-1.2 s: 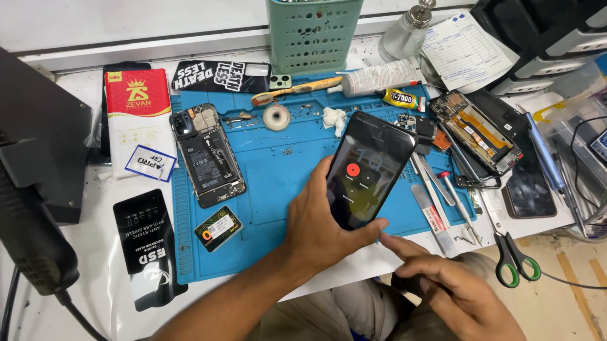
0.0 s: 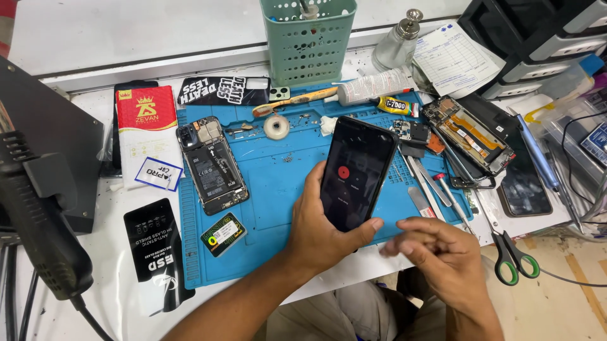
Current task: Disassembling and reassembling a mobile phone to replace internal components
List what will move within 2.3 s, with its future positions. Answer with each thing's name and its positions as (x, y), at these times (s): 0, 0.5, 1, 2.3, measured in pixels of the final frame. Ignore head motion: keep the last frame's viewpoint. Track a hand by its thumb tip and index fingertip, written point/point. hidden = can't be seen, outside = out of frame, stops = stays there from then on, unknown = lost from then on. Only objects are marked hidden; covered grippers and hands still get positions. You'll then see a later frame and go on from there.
black smartphone with power menu on screen: (357, 176) (354, 176) (360, 184) (397, 198)
left hand: (379, 221)/(332, 159) (378, 220)/(336, 160) (381, 230)/(345, 167) (383, 259)/(362, 198)
right hand: (404, 244)/(399, 225) (399, 268)/(419, 206) (409, 230)/(397, 181) (432, 201)/(371, 188)

